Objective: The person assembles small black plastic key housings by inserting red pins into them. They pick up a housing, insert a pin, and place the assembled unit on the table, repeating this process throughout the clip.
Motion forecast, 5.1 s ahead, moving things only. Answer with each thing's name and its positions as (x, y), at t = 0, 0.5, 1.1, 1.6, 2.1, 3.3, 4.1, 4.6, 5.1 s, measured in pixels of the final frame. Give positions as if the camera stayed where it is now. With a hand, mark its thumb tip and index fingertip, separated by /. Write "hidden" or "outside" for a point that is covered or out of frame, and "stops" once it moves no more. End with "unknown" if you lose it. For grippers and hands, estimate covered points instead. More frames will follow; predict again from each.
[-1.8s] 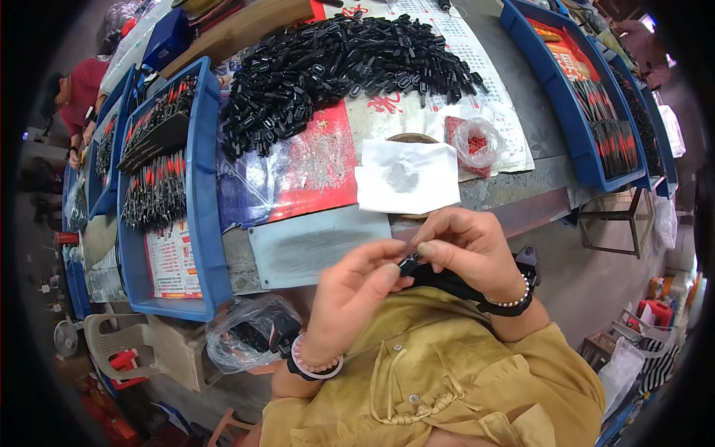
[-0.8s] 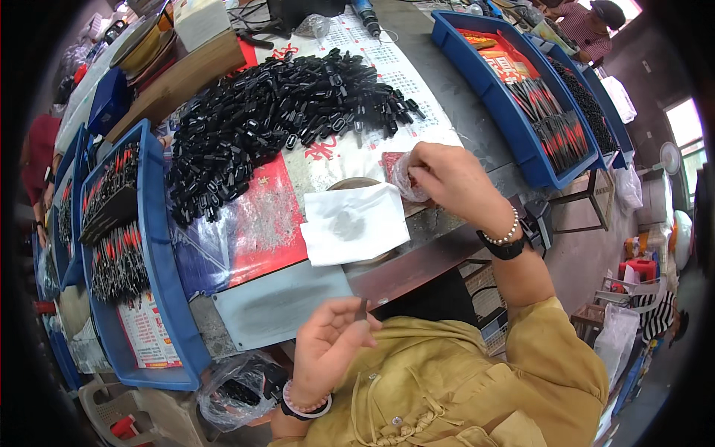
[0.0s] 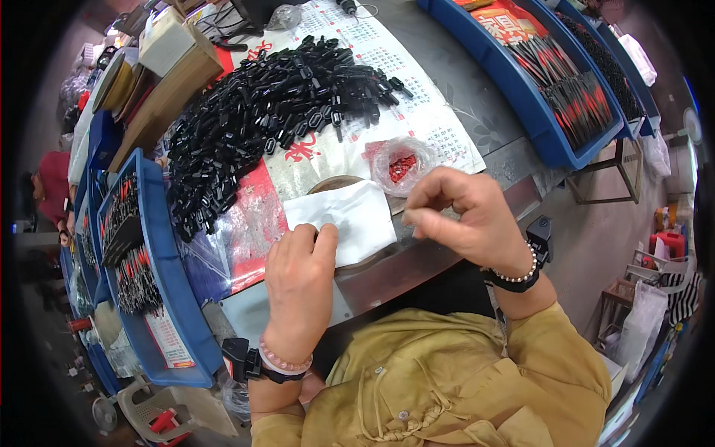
black plastic key housing: (316, 235) (358, 292) (352, 310) (360, 318) hidden hidden (364, 315) hidden hidden
left hand: (323, 252)/(328, 231) (356, 300)/(342, 286) (342, 315)/(330, 305) (348, 321)/(342, 309) (387, 334)/(367, 300) (363, 331)/(345, 305) (363, 326)/(348, 307) (371, 317)/(367, 289) (276, 198)/(278, 187)
right hand: (415, 217)/(414, 208) (377, 267)/(375, 263) (371, 306)/(363, 296) (378, 316)/(377, 308) (392, 316)/(393, 315) (373, 320)/(371, 318) (382, 313)/(375, 309) (373, 300)/(365, 298) (396, 285)/(386, 284)

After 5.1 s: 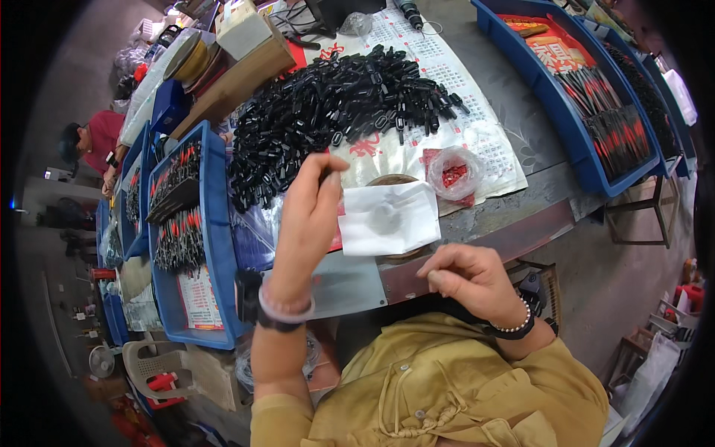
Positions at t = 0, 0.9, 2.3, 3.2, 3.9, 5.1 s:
black plastic key housing: hidden (407, 293) (357, 252) (365, 247) (395, 276) (393, 294)
left hand: (338, 184)/(341, 174) (418, 300)/(406, 281) (359, 262)/(353, 242) (369, 255)/(366, 236) (386, 284)/(391, 265) (398, 306)/(387, 278)
right hand: (434, 276)/(425, 275) (422, 282)/(418, 277) (467, 168)/(463, 159) (465, 161)/(466, 158) (413, 247)/(408, 244) (403, 290)/(400, 282)

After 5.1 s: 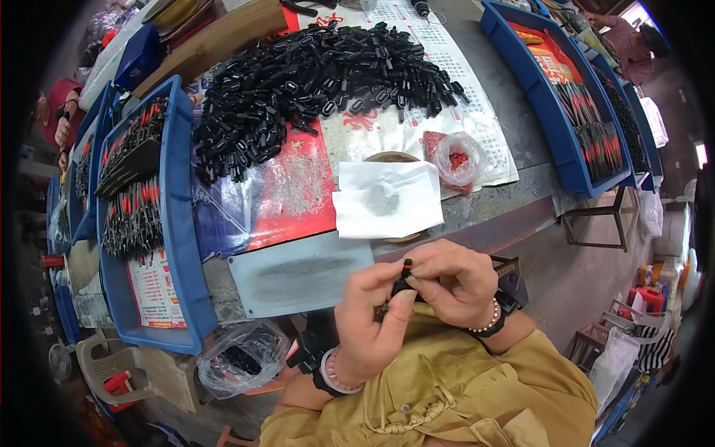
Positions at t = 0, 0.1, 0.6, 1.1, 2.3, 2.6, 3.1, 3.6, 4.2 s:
black plastic key housing: (402, 282) (403, 281) (392, 280) (383, 277) hidden hidden hidden hidden hidden
black plastic key housing: hidden hidden hidden hidden (395, 191) (422, 283) (396, 284) (382, 275) (393, 280)
small red pin: hidden (408, 267) (391, 279) hidden hidden hidden hidden hidden hidden
left hand: (406, 295)/(394, 264) (403, 295)/(389, 266) (392, 294)/(376, 273) (396, 280)/(394, 243) (390, 211)/(380, 191) (420, 297)/(407, 271) (390, 286)/(393, 278) (382, 286)/(389, 267) (392, 289)/(398, 274)
right hand: (412, 277)/(414, 268) (416, 277)/(418, 263) (409, 283)/(404, 278) (409, 275)/(397, 264) (457, 248)/(452, 213) (430, 283)/(426, 270) (477, 176)/(476, 170) (459, 161)/(461, 161) (459, 161)/(456, 157)

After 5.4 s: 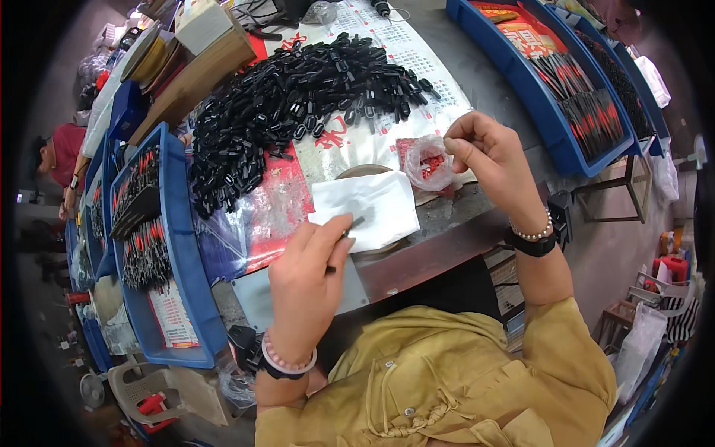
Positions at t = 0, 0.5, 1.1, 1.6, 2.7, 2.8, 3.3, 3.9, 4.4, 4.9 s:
black plastic key housing: (350, 228) (367, 225) (371, 276) (376, 286) (377, 289) (381, 288) (387, 299) (380, 289) (383, 282) (379, 283)
small red pin: hidden hidden hidden hidden hidden hidden hidden (384, 271) (389, 255) (395, 248)
left hand: (344, 248)/(345, 222) (353, 245)/(362, 220) (370, 286)/(363, 264) (383, 291)/(373, 268) (391, 299)/(367, 259) (394, 303)/(371, 261) (395, 313)/(377, 273) (389, 300)/(371, 274) (384, 294)/(368, 271) (376, 298)/(362, 263)
right hand: (451, 145)/(451, 145) (450, 175)/(447, 172) (390, 245)/(383, 240) (391, 264)/(388, 258) (388, 275)/(389, 264) (391, 278)/(390, 266) (391, 291)/(393, 280) (384, 287)/(391, 274) (396, 269)/(387, 256) (394, 256)/(399, 249)

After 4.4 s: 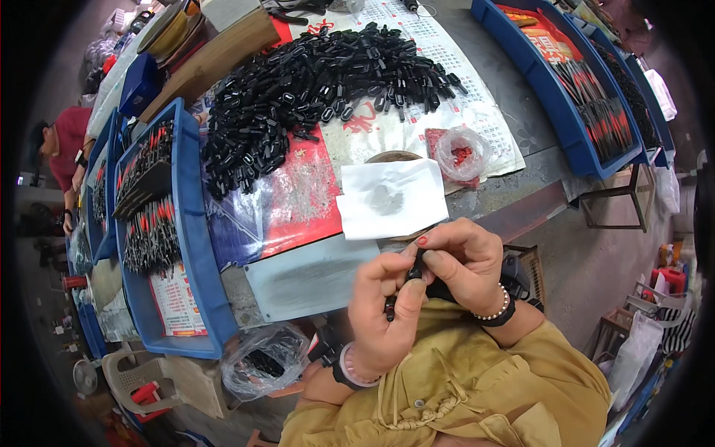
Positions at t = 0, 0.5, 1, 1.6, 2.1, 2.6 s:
left hand: (416, 281)/(399, 257) (408, 285)/(393, 249) (415, 281)/(408, 238) (411, 285)/(405, 249) (412, 290)/(404, 266) (414, 294)/(398, 259)
right hand: (429, 255)/(421, 242) (429, 241)/(433, 235) (426, 243)/(433, 237) (420, 241)/(420, 230) (425, 247)/(418, 247) (420, 273)/(421, 263)

